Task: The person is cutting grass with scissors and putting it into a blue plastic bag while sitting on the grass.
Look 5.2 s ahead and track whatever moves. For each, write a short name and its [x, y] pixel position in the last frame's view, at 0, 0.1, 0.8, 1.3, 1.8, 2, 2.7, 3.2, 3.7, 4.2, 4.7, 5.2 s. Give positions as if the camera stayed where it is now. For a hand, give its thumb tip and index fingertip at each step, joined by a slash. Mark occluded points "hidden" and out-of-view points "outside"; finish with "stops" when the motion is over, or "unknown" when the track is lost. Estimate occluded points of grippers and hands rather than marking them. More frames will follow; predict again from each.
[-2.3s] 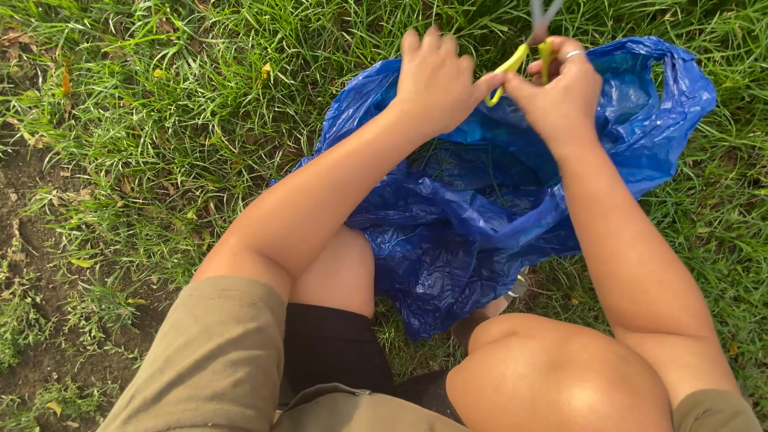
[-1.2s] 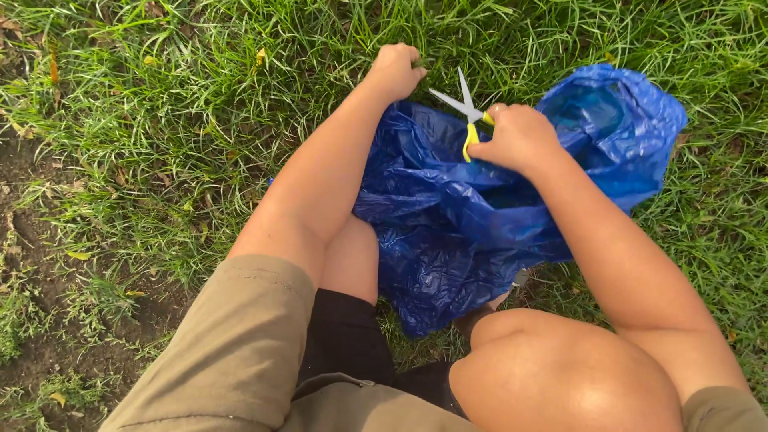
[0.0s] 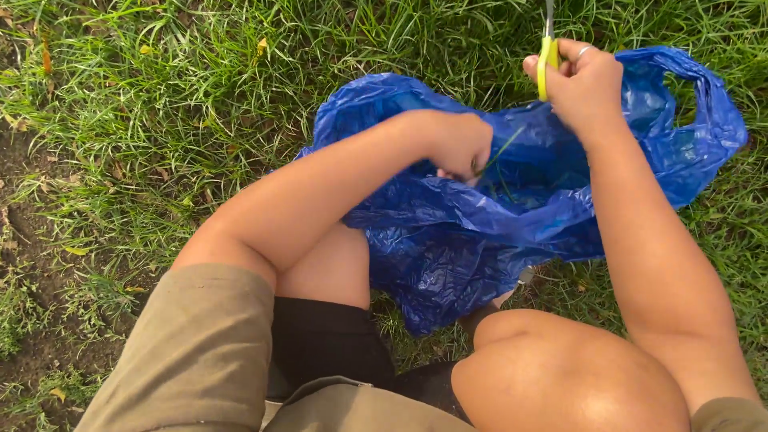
yellow-handled scissors: [548, 43] [535, 51] [522, 47] [468, 170] [486, 60] [454, 72] [445, 73] [517, 34] [532, 64] [541, 88] [520, 60] [436, 44]
blue plastic bag: [510, 192] [504, 192] [502, 179] [490, 215] [511, 182] [506, 173] [500, 186] [498, 186] [497, 179] [512, 183] [508, 177] [482, 165]
left hand: [468, 177]/[468, 176] [451, 166]/[454, 161] [494, 74]/[482, 68] [443, 88]/[425, 27] [394, 18]/[396, 26] [391, 17]/[397, 26] outside [466, 178]/[466, 171] [495, 57]/[473, 54] [478, 59]/outside outside outside/[436, 17]
right hand: [524, 67]/[538, 66] [515, 74]/[532, 70] [506, 77]/[532, 62] [467, 183]/[486, 175] [477, 91]/[514, 63] [458, 103]/[479, 59] [443, 94]/[459, 79] [494, 57]/[519, 37] [510, 101]/[524, 84] [521, 118]/[541, 92] [512, 93]/[534, 63] [435, 83]/[455, 43]

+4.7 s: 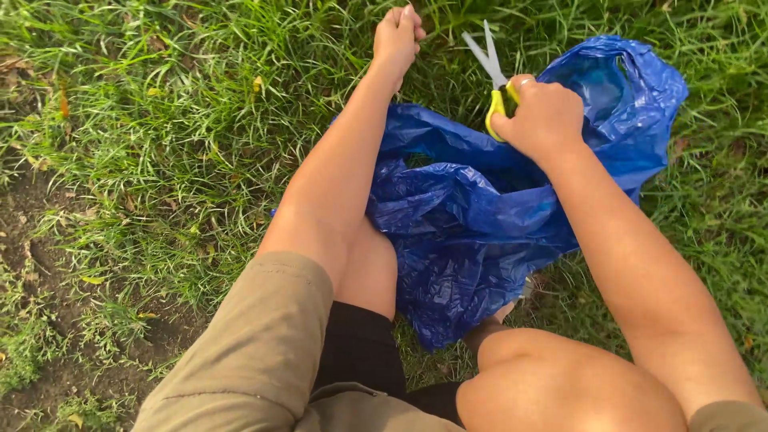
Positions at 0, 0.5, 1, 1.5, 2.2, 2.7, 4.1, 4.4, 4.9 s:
yellow-handled scissors: [500, 84] [421, 72] [443, 24] [502, 62] [532, 147] [522, 119] [488, 96] [524, 82] [506, 92]
blue plastic bag: [498, 194] [473, 184] [481, 191] [491, 197] [500, 219] [505, 212] [487, 208] [490, 202] [486, 201]
left hand: [410, 11]/[419, 26] [415, 30]/[421, 46] [474, 58]/[467, 78] [467, 194]/[479, 187] [476, 116]/[474, 57] [478, 66]/[473, 63] [503, 65]/[502, 71] [443, 177]/[441, 177] [461, 175]/[465, 169]
right hand: [495, 115]/[514, 85] [422, 108]/[439, 71] [449, 81]/[461, 77] [488, 90]/[512, 71] [517, 169]/[549, 158] [514, 152]/[543, 123] [476, 113]/[499, 102] [502, 103]/[533, 85] [486, 118]/[519, 90]

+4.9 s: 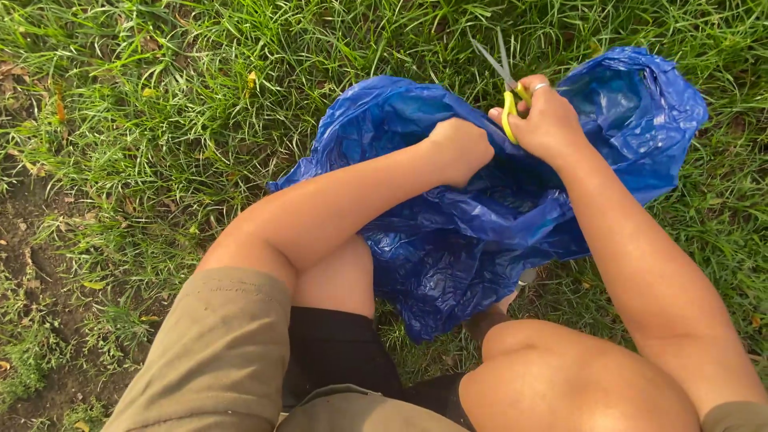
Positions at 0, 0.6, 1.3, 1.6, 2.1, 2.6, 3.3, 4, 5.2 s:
yellow-handled scissors: [511, 86] [558, 125] [574, 127] [530, 98] [523, 87] [563, 92] [576, 118] [560, 151] [537, 58]
blue plastic bag: [492, 198] [499, 213] [506, 216] [484, 209] [484, 213] [502, 209] [498, 213] [502, 226] [486, 210]
left hand: [467, 173]/[470, 166] [489, 56]/[477, 24] [542, 41]/[533, 54] [529, 44]/[516, 72] [517, 41]/[509, 72] unknown
right hand: [491, 114]/[524, 84] [531, 146]/[567, 136] [561, 156]/[591, 131] [520, 130]/[551, 93] [524, 113]/[537, 92] [538, 114]/[577, 95] [557, 143]/[590, 126] [547, 179]/[578, 152] [530, 115]/[542, 113]

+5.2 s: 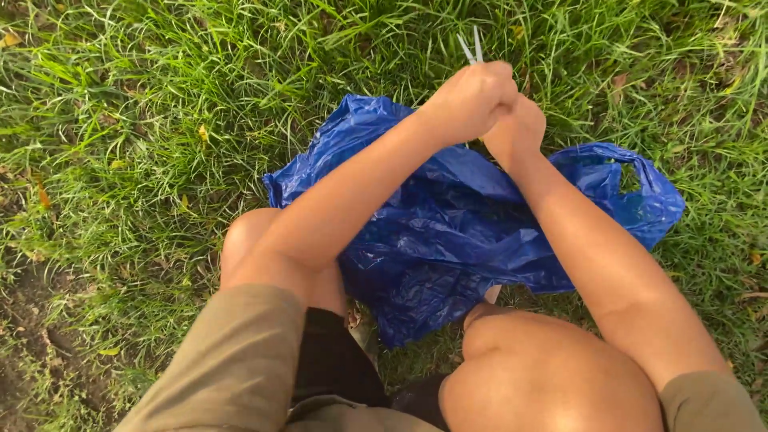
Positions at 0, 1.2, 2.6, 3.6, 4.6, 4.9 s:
yellow-handled scissors: [475, 58] [475, 92] [378, 73] [315, 67] [428, 90] [496, 116]
blue plastic bag: [456, 216] [454, 205] [439, 199] [424, 187] [432, 210] [453, 230]
left hand: [500, 108]/[501, 107] [385, 173]/[387, 165] [305, 90]/[291, 73] [289, 14]/[290, 17] [379, 189]/[394, 187] [432, 103]/[438, 91]
right hand: [480, 115]/[492, 111] [466, 121]/[489, 94] [394, 95]/[394, 56] [330, 81]/[335, 69] [421, 124]/[438, 94] [480, 149]/[510, 119]

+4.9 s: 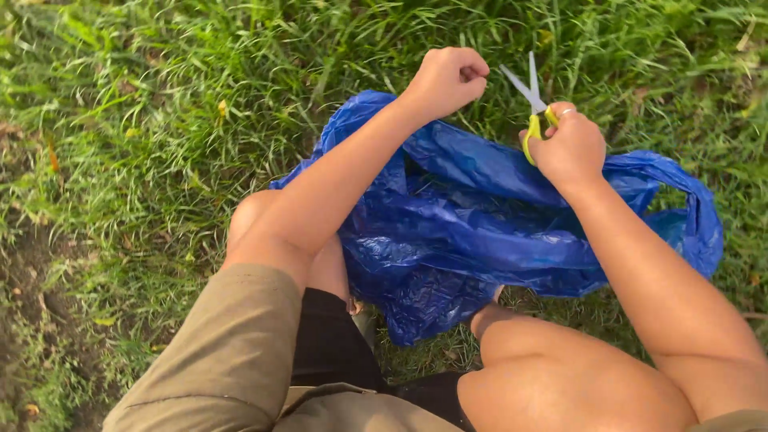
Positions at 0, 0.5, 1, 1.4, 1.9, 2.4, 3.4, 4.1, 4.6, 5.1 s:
yellow-handled scissors: [538, 107] [619, 143] [602, 170] [571, 148] [565, 139] [581, 124] [571, 104] [628, 136] [592, 97] [596, 84]
blue plastic bag: [486, 216] [503, 235] [501, 239] [485, 244] [480, 238] [484, 226] [484, 222] [493, 227] [482, 235] [482, 237]
left hand: [481, 88]/[486, 78] [548, 158]/[585, 69] [569, 110]/[568, 99] [568, 118]/[570, 111] [604, 106]/[604, 101] [448, 170]/[448, 170] [485, 177]/[480, 174] [590, 68]/[617, 48] [582, 59]/[585, 54] [592, 78]/[596, 72]
right hand: [520, 138]/[550, 111] [592, 164]/[629, 151] [593, 196]/[620, 171] [561, 176]/[587, 153] [551, 152]/[570, 148] [559, 144]/[593, 132] [550, 128]/[583, 111] [613, 161]/[649, 142] [579, 122]/[612, 103] [576, 96]/[598, 96]

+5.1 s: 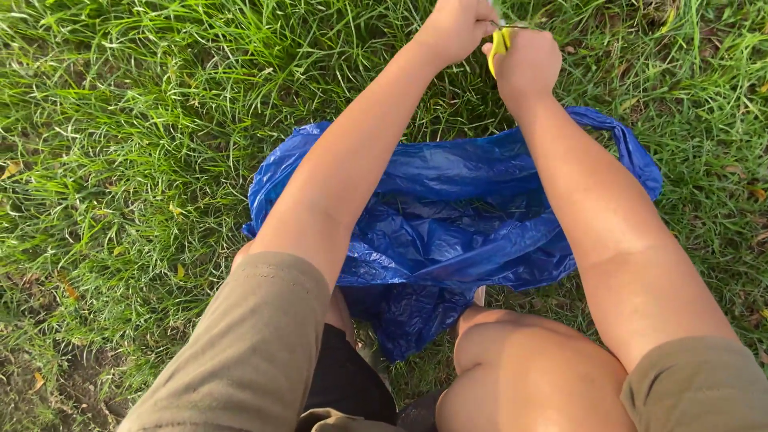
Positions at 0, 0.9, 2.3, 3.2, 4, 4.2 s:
yellow-handled scissors: [499, 34] [489, 66] [416, 102] [387, 98] [395, 97] [420, 110]
blue plastic bag: [444, 222] [446, 200] [430, 203] [427, 213] [433, 211] [436, 214]
left hand: [491, 30]/[493, 22] [393, 188]/[396, 184] [370, 46]/[367, 41] [357, 69]/[355, 68] [325, 66]/[323, 62] [334, 78]/[330, 60]
right hand: [485, 53]/[507, 45] [479, 95]/[505, 68] [427, 134]/[434, 90] [404, 125]/[407, 88] [407, 115]/[412, 98] [422, 136]/[433, 99]

